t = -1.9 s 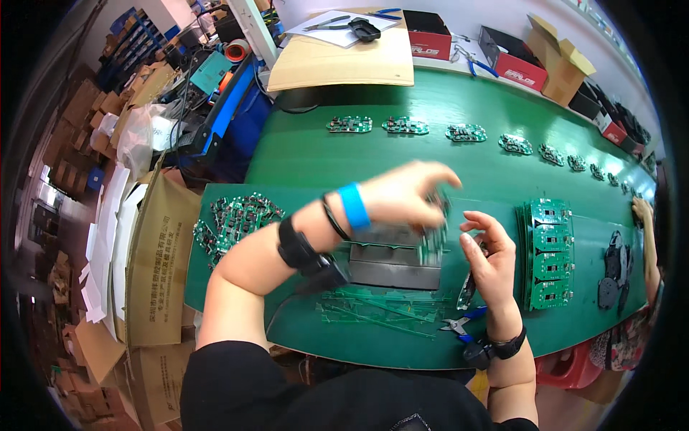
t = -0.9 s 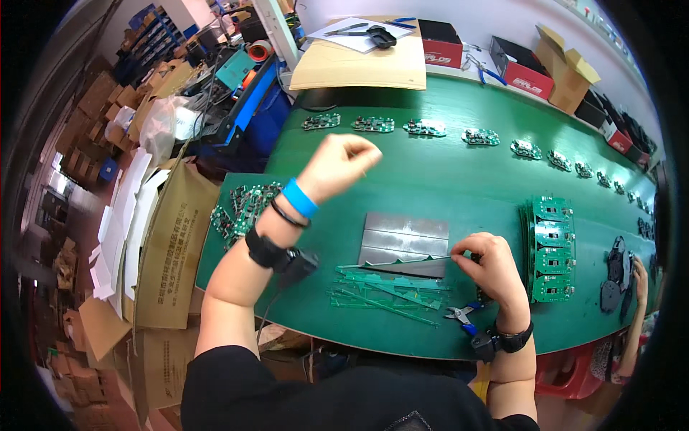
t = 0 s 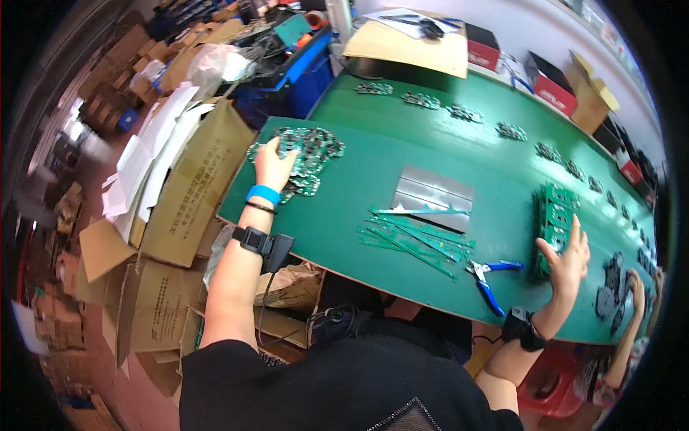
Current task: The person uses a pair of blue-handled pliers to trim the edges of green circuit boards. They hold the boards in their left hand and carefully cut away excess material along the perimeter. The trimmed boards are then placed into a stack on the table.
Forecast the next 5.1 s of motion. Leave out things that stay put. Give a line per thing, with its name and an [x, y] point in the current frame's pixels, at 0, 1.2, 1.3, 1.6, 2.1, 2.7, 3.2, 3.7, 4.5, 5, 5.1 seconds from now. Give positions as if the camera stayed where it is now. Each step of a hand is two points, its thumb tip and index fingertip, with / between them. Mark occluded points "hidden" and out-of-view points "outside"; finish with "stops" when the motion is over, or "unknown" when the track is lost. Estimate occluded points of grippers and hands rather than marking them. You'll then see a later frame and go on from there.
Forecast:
blue-handled cutting pliers: [480, 270] [486, 272] [490, 269] [496, 256] [443, 231] [438, 231] [440, 232] [441, 233] [463, 234] [432, 228] [432, 227]
green four-board circuit panel: [558, 223] [388, 225] [393, 224] [412, 232] [393, 247] [394, 255] [396, 255] [395, 256] [384, 246] [391, 255] [392, 255]
left hand: [292, 154]/[278, 135] [367, 195]/[408, 203] [376, 193]/[416, 204] [401, 197]/[432, 213] [373, 220]/[401, 216] [378, 235]/[400, 219] [379, 234]/[402, 220] [377, 232]/[400, 220] [351, 217]/[398, 222] [370, 231]/[399, 225] [371, 232]/[400, 225]
right hand: [542, 246]/[576, 214] [485, 296]/[501, 264] [491, 292]/[506, 263] [495, 276]/[509, 250] [452, 256]/[464, 219] [455, 260]/[458, 218] [456, 261]/[460, 218] [457, 258]/[459, 222] [467, 260]/[478, 228] [444, 254]/[453, 217] [443, 254]/[453, 218]

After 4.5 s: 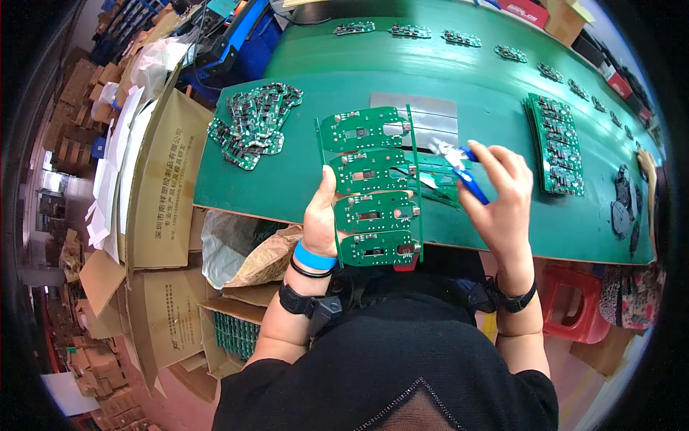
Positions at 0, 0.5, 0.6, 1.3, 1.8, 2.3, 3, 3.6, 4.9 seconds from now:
blue-handled cutting pliers: [456, 157] [419, 155] [420, 155] [431, 177] [454, 167] [412, 180] [411, 179] [411, 178] [456, 165]
green four-board circuit panel: [371, 187] [383, 196] [383, 196] [357, 195] [360, 187] [377, 186] [374, 186] [374, 187] [352, 175]
left hand: [324, 163]/[380, 158] [349, 173]/[381, 160] [349, 174]/[382, 159] [310, 166]/[367, 150] [309, 160]/[374, 146] [327, 159]/[379, 152] [329, 158]/[377, 149] [327, 158]/[375, 154] [299, 148]/[357, 133]
right hand: [467, 185]/[472, 146] [440, 182]/[441, 137] [439, 182]/[440, 138] [449, 203]/[450, 164] [465, 197]/[472, 154] [438, 206]/[433, 159] [439, 207]/[430, 159] [438, 201]/[429, 161] [465, 197]/[474, 151]

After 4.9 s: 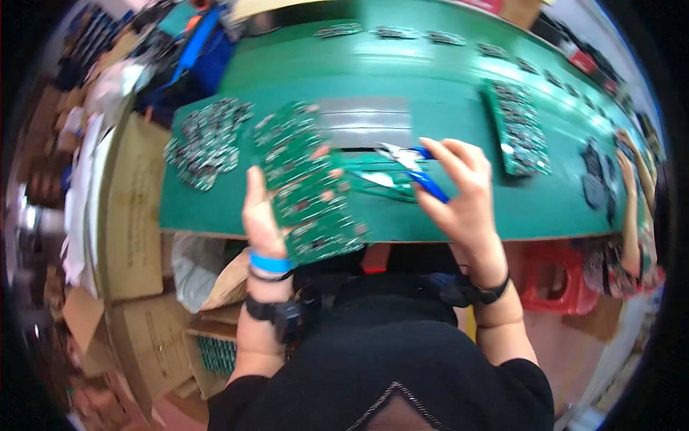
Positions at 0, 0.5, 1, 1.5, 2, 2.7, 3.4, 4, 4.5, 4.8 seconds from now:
blue-handled cutting pliers: [410, 161] [356, 195] [353, 197] [354, 196] [352, 196] [353, 194] [390, 169] [412, 184] [392, 185] [385, 189]
green four-board circuit panel: [306, 183] [315, 173] [315, 173] [315, 171] [312, 170] [305, 179] [300, 186] [314, 208] [305, 211] [301, 209]
left hand: [251, 162]/[307, 140] [261, 152]/[315, 135] stops
right hand: [423, 191]/[427, 144] [392, 216]/[375, 169] [392, 216]/[371, 170] [393, 215]/[371, 171] [390, 216]/[369, 170] [394, 213]/[369, 168] [408, 196]/[404, 154] [421, 205]/[425, 170] [402, 206]/[406, 172] [397, 208]/[395, 168]

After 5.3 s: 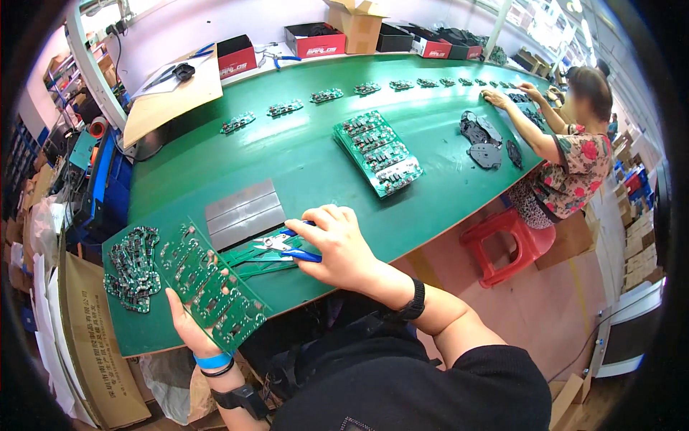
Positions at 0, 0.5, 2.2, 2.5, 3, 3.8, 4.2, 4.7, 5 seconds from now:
blue-handled cutting pliers: [281, 246] [280, 278] [273, 251] [270, 248] [331, 222] stops
green four-board circuit panel: [210, 289] [219, 266] [220, 290] [226, 294] [255, 296] [212, 184] [236, 186] [241, 188] [242, 188]
left hand: [167, 285]/[196, 258] [173, 261]/[212, 235] [174, 283]/[205, 251] [183, 288]/[217, 256] [206, 284]/[246, 256] [214, 177]/[212, 155] [237, 180]/[240, 160] [243, 181]/[247, 163] [246, 182]/[248, 163]
right hand: [301, 261]/[290, 225] [314, 284]/[285, 255] [304, 259]/[280, 233] [297, 256]/[276, 223] [310, 265]/[296, 239] [266, 255]/[272, 252] [264, 255]/[269, 253] [274, 247]/[270, 247] [288, 237]/[273, 232]

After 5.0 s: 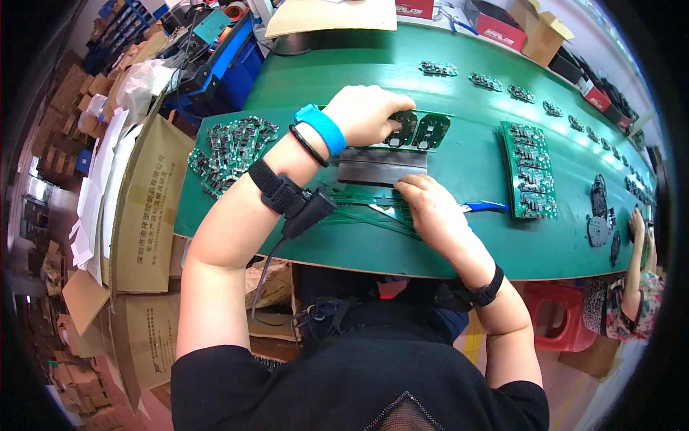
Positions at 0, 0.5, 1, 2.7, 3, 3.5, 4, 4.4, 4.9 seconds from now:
green four-board circuit panel: [390, 130] [382, 118] [370, 116] hidden hidden hidden hidden hidden hidden
small green circuit board: hidden hidden hidden [361, 119] [356, 63] [406, 51] [412, 58] stops
small green circuit board: hidden hidden hidden [339, 124] [334, 94] [394, 78] [344, 60] [361, 52] [361, 52]
small green circuit board: hidden hidden hidden [395, 124] [405, 114] [430, 151] [429, 153] [436, 128] [306, 61]
small green circuit board: hidden hidden hidden [422, 133] [430, 129] [455, 186] [453, 190] [456, 173] [450, 186]
left hand: [398, 127]/[407, 110] [394, 108]/[405, 83] [382, 100]/[393, 80] [369, 97]/[363, 98] [345, 58]/[342, 65] [391, 51]/[384, 53] [327, 32]/[336, 47] [433, 101]/[436, 98] [304, 55]/[293, 51]
right hand: [412, 201]/[400, 188] [406, 208]/[398, 195] [435, 153]/[436, 141] [396, 105]/[404, 106] [406, 96]/[410, 101] [424, 147]/[425, 142] [422, 152]/[421, 148] [442, 131]/[441, 127] [423, 170]/[423, 156]

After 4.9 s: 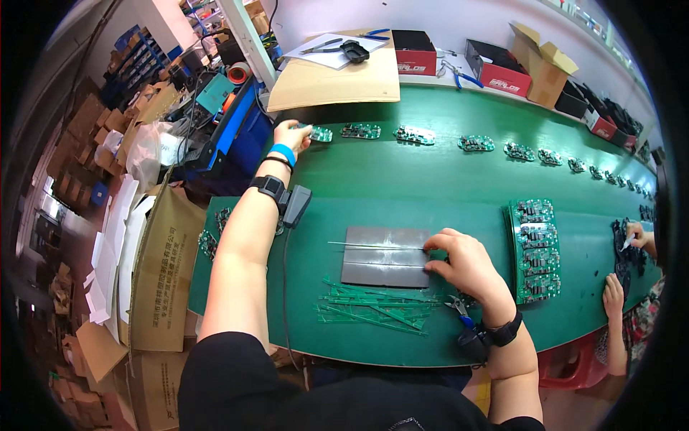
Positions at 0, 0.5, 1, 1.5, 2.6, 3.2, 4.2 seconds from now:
blue-handled cutting pliers: [460, 306] [460, 306] [460, 306] [460, 306] [460, 306] [490, 281] [395, 288]
green four-board circuit panel: [536, 249] [536, 249] [536, 249] [536, 249] [402, 277] [354, 301] [354, 327]
small green circuit board: [314, 134] [309, 140] [303, 188] stops
small green circuit board: [456, 278] [432, 266] [403, 252] [245, 220] hidden hidden hidden
thin green edge strip: [379, 246] [375, 265] hidden hidden hidden hidden hidden
left hand: [312, 127]/[301, 120] [314, 128]/[307, 125] [397, 264]/[403, 231] [253, 229]/[242, 205] [365, 279]/[385, 258] [316, 276]/[362, 267] [333, 312]/[351, 286]
right hand: [430, 264]/[431, 248] [440, 263]/[438, 259] [428, 240]/[428, 215] [451, 263]/[453, 247] [457, 326]/[443, 289] [475, 312]/[486, 284] [420, 316]/[413, 280]

